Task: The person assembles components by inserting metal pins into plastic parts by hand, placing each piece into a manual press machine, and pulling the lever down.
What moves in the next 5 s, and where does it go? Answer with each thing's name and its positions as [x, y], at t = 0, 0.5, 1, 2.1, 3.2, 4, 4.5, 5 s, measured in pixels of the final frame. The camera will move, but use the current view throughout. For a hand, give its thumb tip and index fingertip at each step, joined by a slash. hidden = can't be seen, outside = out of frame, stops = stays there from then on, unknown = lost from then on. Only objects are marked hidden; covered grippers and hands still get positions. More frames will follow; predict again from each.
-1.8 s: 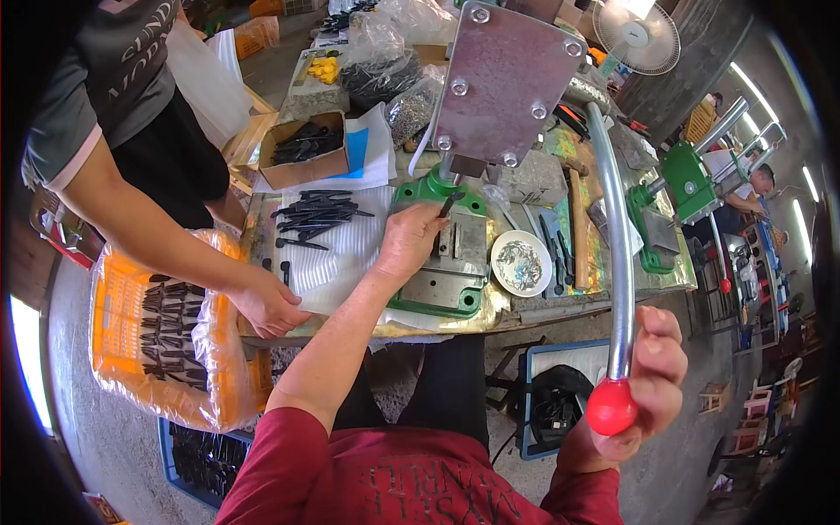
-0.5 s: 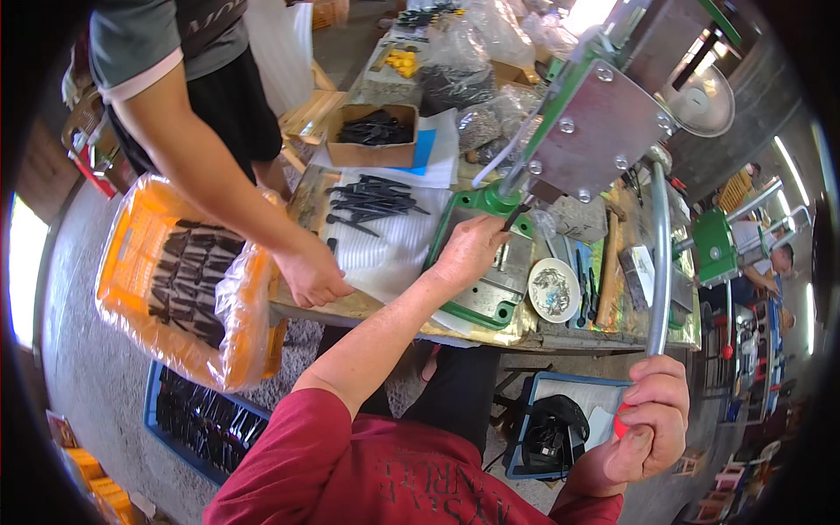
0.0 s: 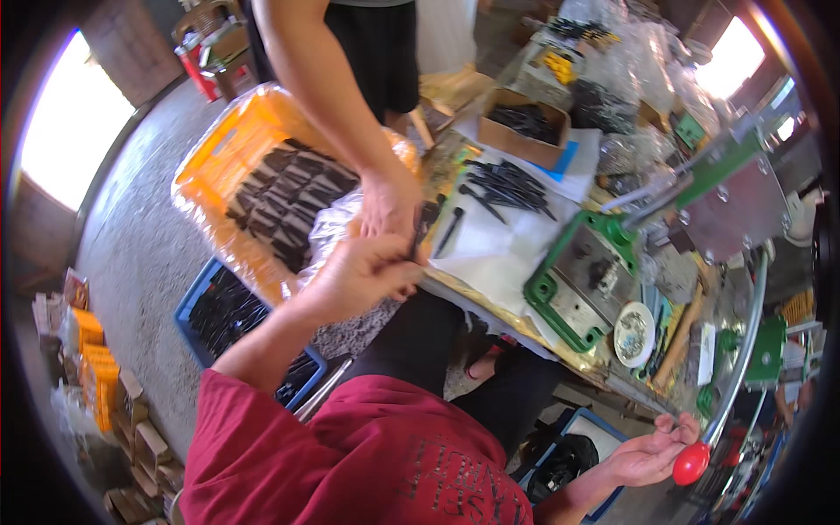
black plastic part: [421, 230] [224, 316] hidden hidden hidden hidden hidden hidden
green manual lever press: [696, 230] [696, 230] [696, 230] [696, 230] [676, 233] [678, 229] [681, 232] [685, 233]
left hand: [416, 265]/[423, 264] [228, 318]/[224, 316] [269, 342]/[267, 338] [257, 364]/[250, 364] [530, 325]/[517, 294] [535, 285]/[538, 251] [525, 326]/[527, 304] [535, 329]/[528, 318]
right hand: [678, 448]/[689, 430] [635, 366]/[636, 349] [622, 364]/[620, 347] [632, 341]/[635, 331] [632, 195]/[641, 195] [633, 203]/[640, 205] [629, 198]/[636, 198] [631, 199]/[640, 197]

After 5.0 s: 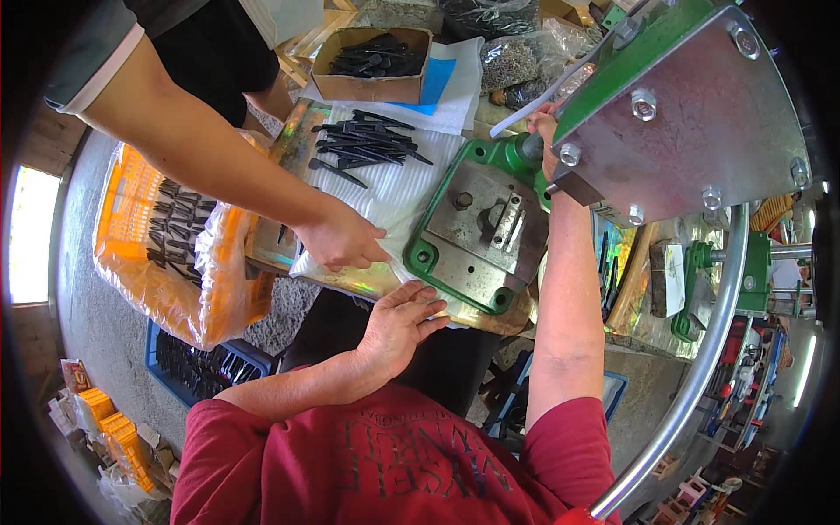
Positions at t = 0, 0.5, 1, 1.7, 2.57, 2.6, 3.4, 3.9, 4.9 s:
green manual lever press: [610, 157] [599, 162] [604, 168] [620, 170] [629, 180] [629, 179] [615, 166] [612, 132] [509, 74]
white foam sheet: [385, 201] [378, 196] [375, 185] [365, 186] [353, 200] [319, 250] stops
left hand: [431, 301]/[430, 284] [437, 300]/[431, 281] [448, 290]/[442, 271] [454, 301]/[428, 283] [490, 320]/[462, 308] [490, 319]/[462, 308] [454, 306]/[456, 308] [453, 296]/[460, 298] [485, 308]/[475, 303]
right hand: [535, 113]/[548, 109] [535, 117]/[549, 109] [547, 125]/[555, 122] [543, 158]/[539, 135] [547, 150]/[545, 134] [547, 150]/[545, 134] [541, 124]/[540, 117] [524, 100]/[522, 94] [541, 121]/[540, 105]

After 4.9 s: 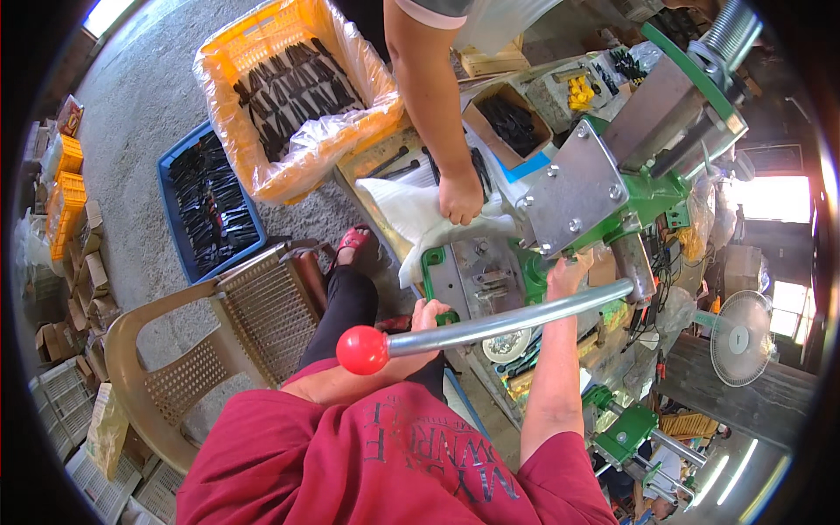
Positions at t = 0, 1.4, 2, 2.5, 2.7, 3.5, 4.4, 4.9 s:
green manual lever press: [571, 210] [590, 297] [579, 310] [582, 308] [582, 302] [579, 272] [574, 265] [575, 279]
left hand: [446, 314]/[442, 307] [431, 280]/[435, 286] [410, 276]/[424, 277] [409, 275]/[428, 274] [408, 272]/[426, 271] [408, 273]/[425, 270] [415, 278]/[426, 291] [414, 274]/[421, 302]
right hand: [565, 241]/[572, 233] [563, 257]/[570, 244] [569, 302]/[576, 289] [573, 319]/[581, 307] [573, 319]/[580, 307] [571, 300]/[578, 289] [563, 277]/[570, 266] [552, 265]/[559, 254]

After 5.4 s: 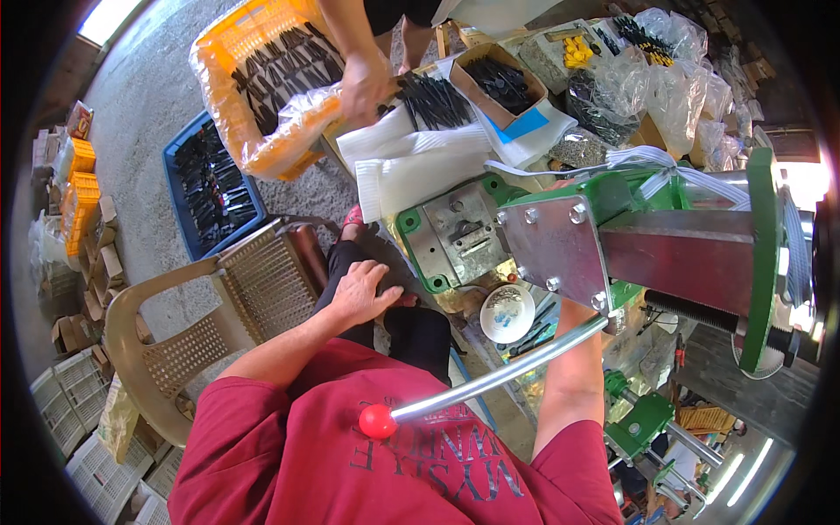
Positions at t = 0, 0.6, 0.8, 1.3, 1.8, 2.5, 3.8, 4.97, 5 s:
green manual lever press: [564, 236] [556, 233] [556, 231] [564, 231] [566, 242] [543, 234] stops
left hand: [399, 291]/[385, 269] [353, 296]/[363, 274] [349, 273]/[365, 257] [342, 225]/[350, 210] [270, 236]/[270, 235] [290, 202]/[290, 199] [326, 239]/[336, 227] [325, 242]/[332, 233] [324, 243]/[332, 233]
right hand: [554, 246]/[564, 238] [540, 226]/[551, 220] [538, 229]/[550, 226] [543, 232]/[539, 221] [554, 222]/[557, 208] [558, 284]/[563, 279] [481, 310]/[484, 308] [481, 299]/[484, 297] [481, 300]/[483, 298]

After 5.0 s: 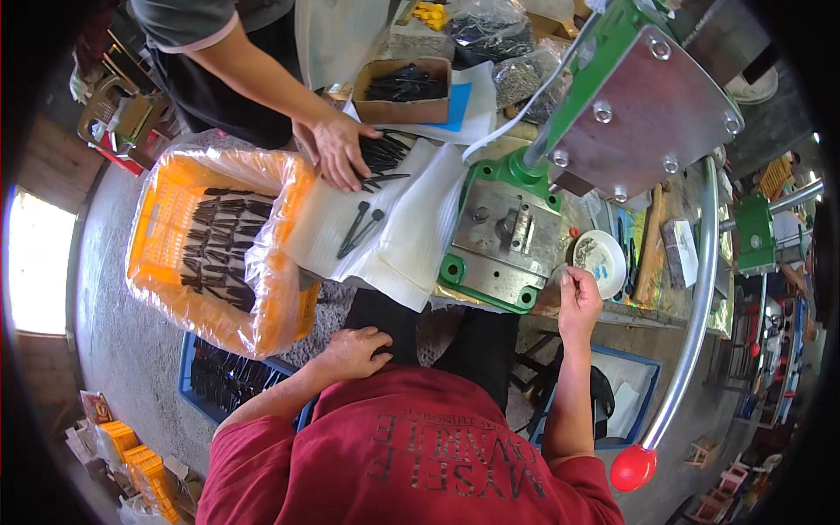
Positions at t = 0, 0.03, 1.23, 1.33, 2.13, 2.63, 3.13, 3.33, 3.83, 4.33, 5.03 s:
white foam sheet: [383, 226] [383, 226] [375, 224] [375, 223] [356, 208] [363, 215] [342, 220] stops
left hand: [388, 357]/[386, 343] [388, 357]/[386, 343] [342, 252]/[340, 245] [344, 237]/[342, 227] [411, 237]/[408, 216] [430, 257]/[430, 228] [431, 261]/[432, 230] stops
right hand: [567, 271]/[567, 268] [567, 273]/[566, 269] [560, 282]/[560, 278] [560, 282]/[560, 279] [524, 271]/[523, 267] [520, 276]/[519, 273] [520, 278]/[520, 276] [520, 278]/[520, 276] [520, 280]/[520, 278] [523, 280]/[523, 277] [577, 158]/[589, 147]

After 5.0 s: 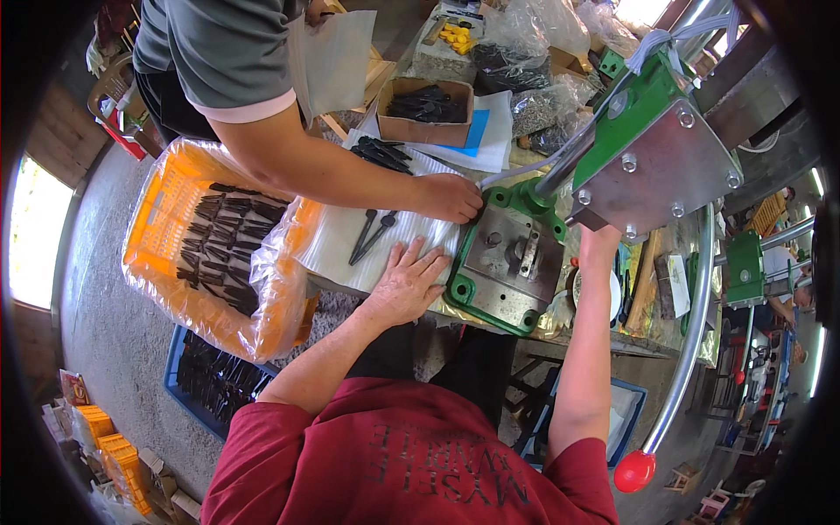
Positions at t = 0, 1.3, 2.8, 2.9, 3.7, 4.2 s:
left hand: [440, 288]/[446, 256] [447, 294]/[447, 259] [380, 332]/[381, 313] [380, 330]/[381, 311] [398, 320]/[400, 301] [464, 308]/[458, 277]
right hand: [589, 198]/[600, 189] [574, 148]/[585, 140] [583, 168]/[595, 154] [582, 165]/[595, 151] [572, 161]/[589, 141] [579, 146]/[586, 136]

